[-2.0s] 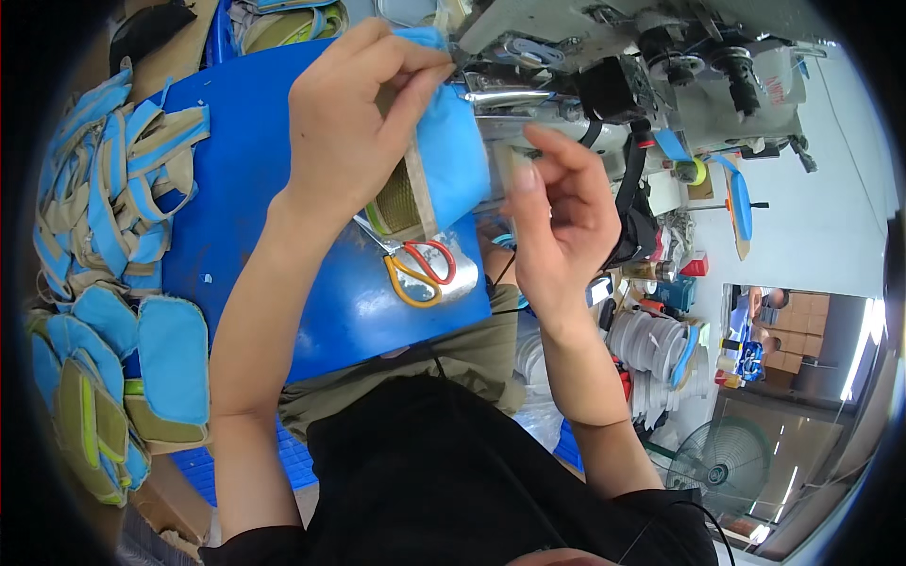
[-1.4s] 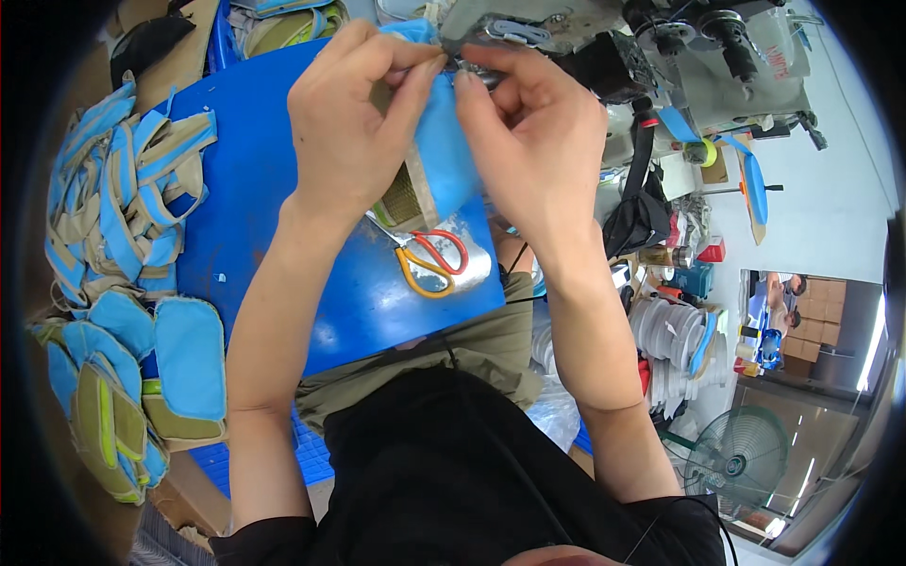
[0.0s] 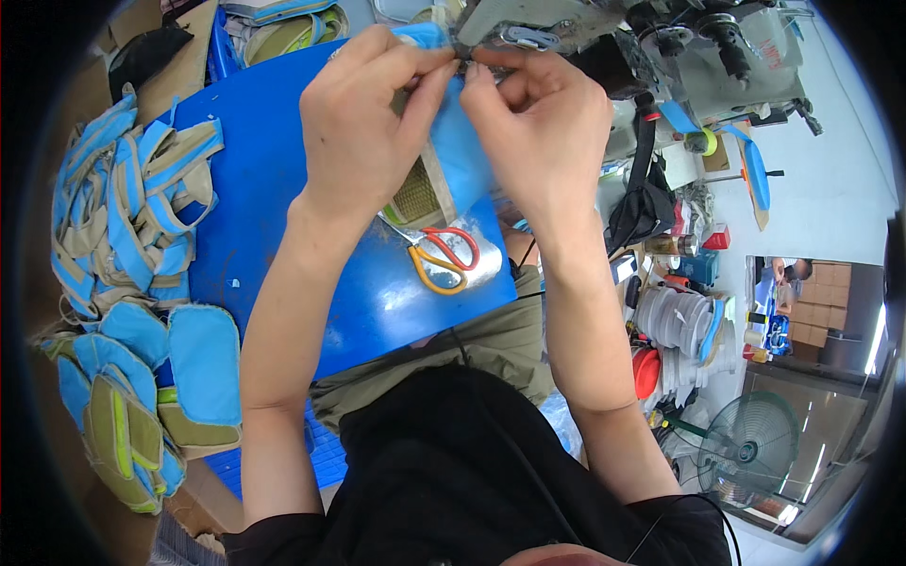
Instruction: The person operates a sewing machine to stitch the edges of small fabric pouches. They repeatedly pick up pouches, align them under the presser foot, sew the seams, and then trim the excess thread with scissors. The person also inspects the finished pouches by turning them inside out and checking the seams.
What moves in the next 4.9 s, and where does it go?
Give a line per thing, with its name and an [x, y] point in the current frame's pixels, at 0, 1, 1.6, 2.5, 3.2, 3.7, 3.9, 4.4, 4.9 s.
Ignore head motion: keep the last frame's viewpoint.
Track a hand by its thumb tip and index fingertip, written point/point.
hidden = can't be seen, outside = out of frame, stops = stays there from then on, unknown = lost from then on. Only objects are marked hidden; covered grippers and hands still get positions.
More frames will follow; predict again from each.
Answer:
blue and khaki fabric pouch: [439, 139] [419, 124] [427, 112] [416, 160] [458, 214] [438, 154] [436, 141] [425, 140] [433, 145]
left hand: [446, 70]/[445, 58] [516, 254]/[520, 253] [515, 193]/[521, 195] [373, 199]/[417, 183] [424, 133]/[446, 102] [470, 171]/[486, 153] [474, 177]/[491, 161] [450, 138]/[465, 112] [458, 169]/[479, 149]
right hand: [481, 76]/[488, 70] [786, 149]/[795, 140] [787, 98]/[771, 78] [454, 254]/[455, 219] [483, 324]/[476, 326] [450, 178]/[446, 148] [450, 187]/[447, 158] [434, 151]/[447, 118] [422, 158]/[441, 137]

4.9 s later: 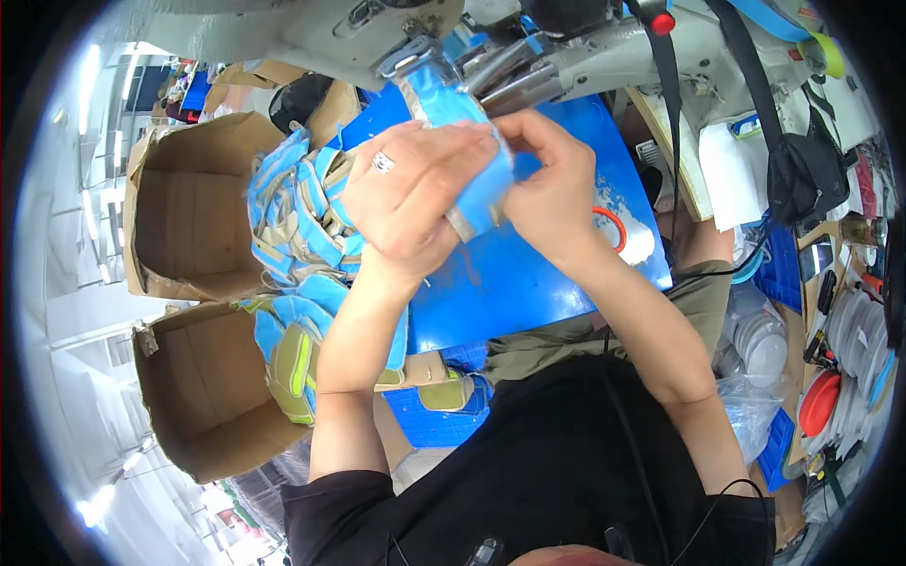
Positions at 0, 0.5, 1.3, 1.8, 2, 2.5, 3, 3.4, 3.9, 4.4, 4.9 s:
blue and khaki fabric pouch: [464, 149] [444, 167] [476, 178] [439, 181] [436, 179] [459, 175] [416, 146] [410, 138] [465, 162] [455, 145] [435, 162]
left hand: [484, 166]/[483, 146] [448, 142]/[429, 124] [480, 157]/[487, 132] [449, 154]/[453, 137] [432, 144]/[452, 132] [476, 183]/[477, 143] [412, 123]/[429, 100] [379, 101]/[418, 95] [468, 165]/[476, 127] [408, 150]/[417, 121] [410, 103]/[431, 101]
right hand: [478, 157]/[488, 134] [464, 141]/[483, 119] [482, 141]/[486, 111] [479, 175]/[479, 142] [480, 176]/[478, 143] [486, 154]/[482, 122] [479, 146]/[478, 116] [476, 145]/[475, 115] [485, 139]/[476, 114] [478, 113]/[483, 94] [465, 146]/[482, 129]

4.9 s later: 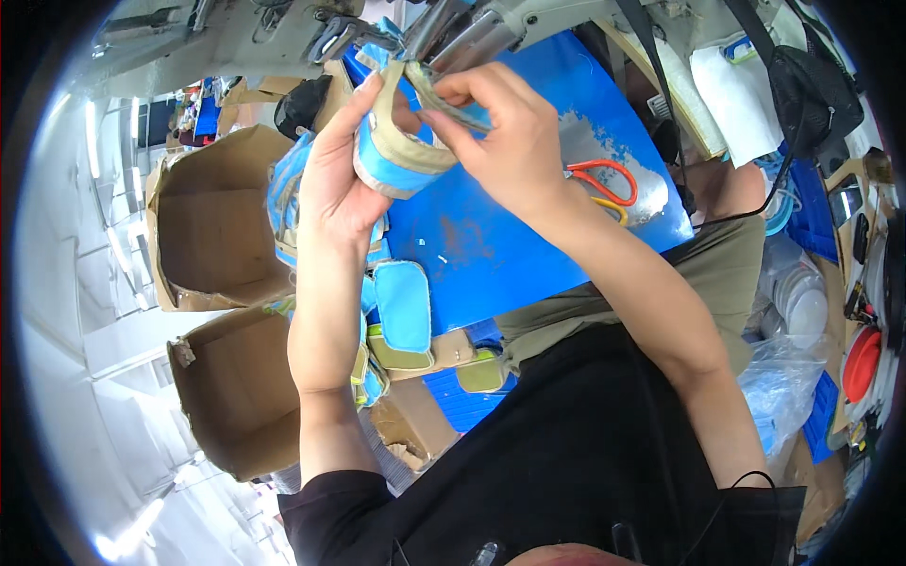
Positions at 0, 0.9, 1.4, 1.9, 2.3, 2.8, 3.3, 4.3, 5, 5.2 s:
blue and khaki fabric pouch: [405, 130] [430, 116] [442, 124] [450, 133] [447, 152] [459, 180] [442, 161] [435, 120] [420, 107] [419, 108]
left hand: [368, 80]/[389, 74] [439, 85]/[419, 66] [446, 76]/[407, 52] [436, 61]/[401, 51] [438, 156]/[449, 129] [429, 145]/[452, 129] [446, 141]/[463, 130] [440, 92]/[451, 87] [416, 81]/[428, 73] [430, 94]/[438, 84]
right hand: [435, 110]/[446, 90] [462, 110]/[463, 91] [464, 104]/[458, 85] [469, 115]/[459, 94] [495, 175]/[491, 149] [504, 183]/[493, 161] [496, 174]/[485, 154] [490, 157]/[478, 135] [463, 116]/[455, 103] [466, 118]/[453, 99]

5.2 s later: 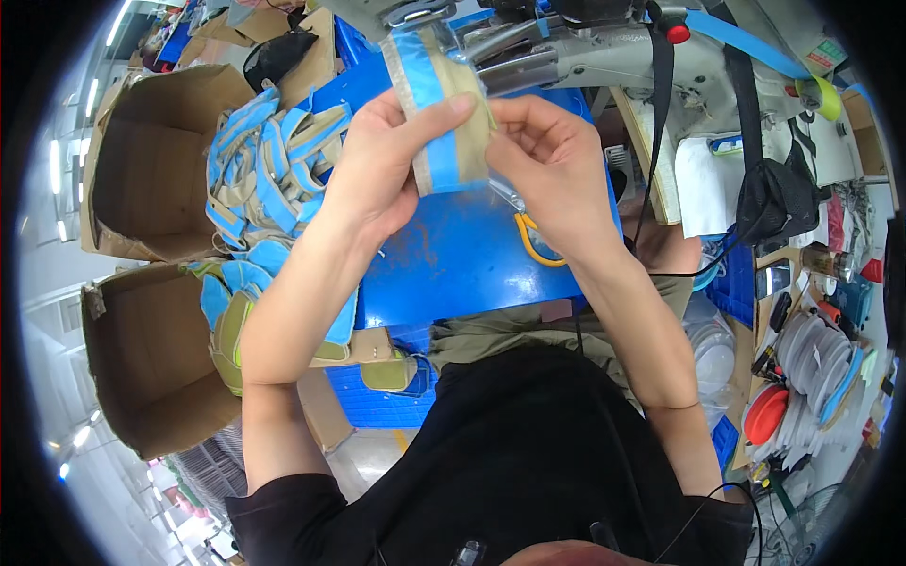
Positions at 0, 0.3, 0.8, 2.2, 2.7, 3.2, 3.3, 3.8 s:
blue and khaki fabric pouch: [442, 110] [444, 112] [430, 89] [431, 95] [433, 102] [432, 97] [434, 97] [446, 104]
left hand: [464, 102]/[467, 93] [469, 98]/[470, 93] [449, 99]/[453, 82] [449, 90]/[449, 75] [427, 88]/[450, 84] [444, 98]/[450, 79] [455, 103]/[453, 79] [477, 102]/[471, 84]
right hand: [484, 137]/[475, 113] [483, 139]/[474, 113] [473, 125]/[477, 97] [470, 118]/[477, 94] [457, 128]/[471, 100] [462, 126]/[468, 101] [463, 125]/[468, 101] [477, 128]/[475, 103]

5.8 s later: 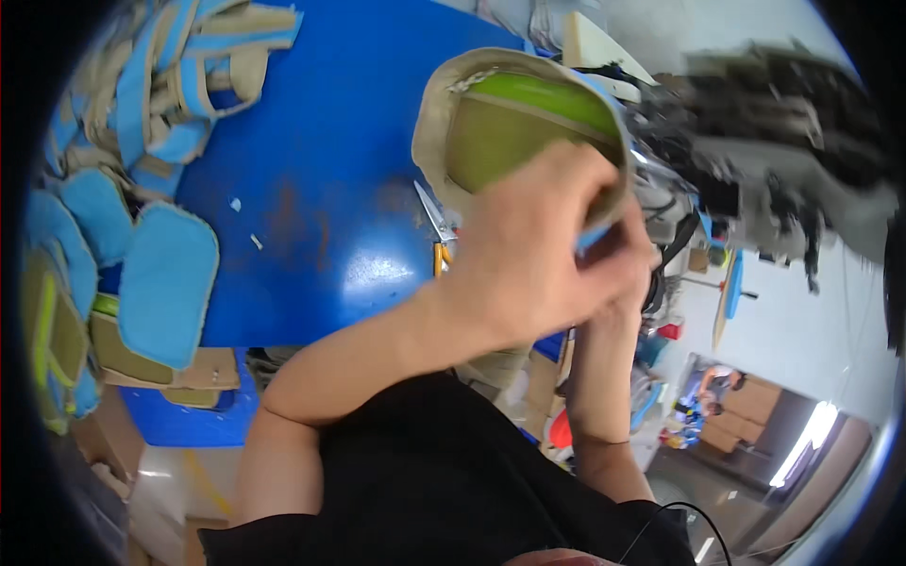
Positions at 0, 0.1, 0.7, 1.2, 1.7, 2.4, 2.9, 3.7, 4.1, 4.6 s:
blue and khaki fabric pouch: [521, 139] [541, 137] [560, 170] [565, 164] [577, 165] [569, 178] [558, 139] [564, 163] [569, 154] [556, 153]
left hand: [625, 249]/[615, 193] [626, 212]/[604, 174] [593, 124]/[580, 131] [598, 180]/[576, 169] [611, 156]/[587, 147] [603, 186]/[579, 162] [616, 153]/[585, 132] [593, 153]/[580, 133] [574, 167]/[577, 136] [588, 160]/[583, 121]
right hand: [627, 194]/[604, 174] [616, 195]/[602, 171] [558, 205]/[560, 182] [554, 216]/[558, 183] [581, 201]/[580, 169] [571, 208]/[569, 179] [579, 175]/[580, 155] [578, 180]/[597, 164] [571, 189]/[586, 166] [558, 174]/[572, 155]

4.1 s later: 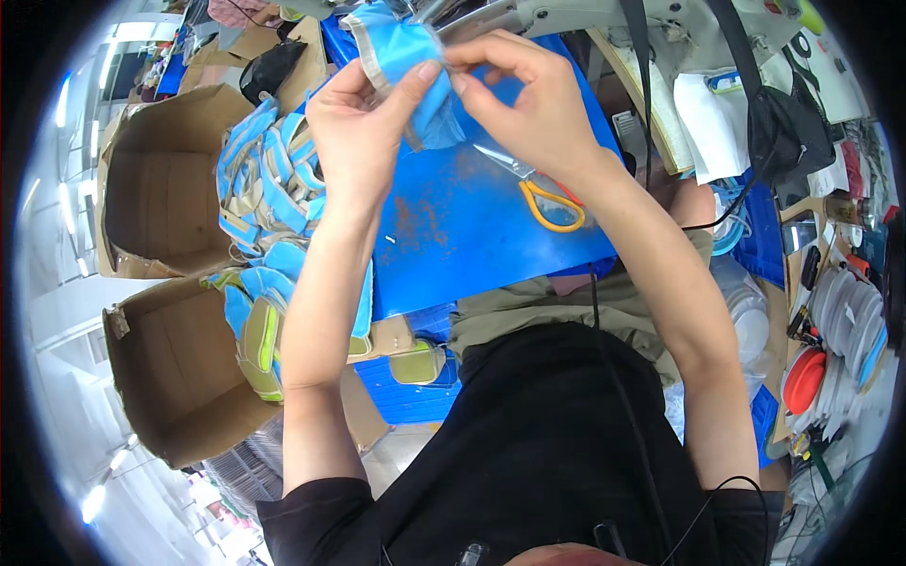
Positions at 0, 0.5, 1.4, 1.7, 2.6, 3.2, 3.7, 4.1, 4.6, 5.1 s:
blue and khaki fabric pouch: [411, 74] [416, 78] [406, 81] [415, 86] [428, 111] [435, 127] [422, 127] [423, 125] [451, 100] [441, 119]
left hand: [429, 73]/[418, 52] [433, 58]/[418, 37] [405, 49]/[393, 30] [386, 37]/[390, 25] [359, 27]/[373, 24] [347, 20]/[374, 14] [361, 35]/[372, 31] [357, 31]/[370, 30] [401, 51]/[402, 45] [394, 63]/[400, 54]
right hand: [455, 83]/[444, 60] [452, 80]/[446, 60] [431, 98]/[443, 77] [431, 95]/[440, 77] [430, 88]/[426, 69] [440, 67]/[421, 64] [427, 82]/[417, 64] [427, 87]/[421, 68] outside [435, 73]/[432, 67]

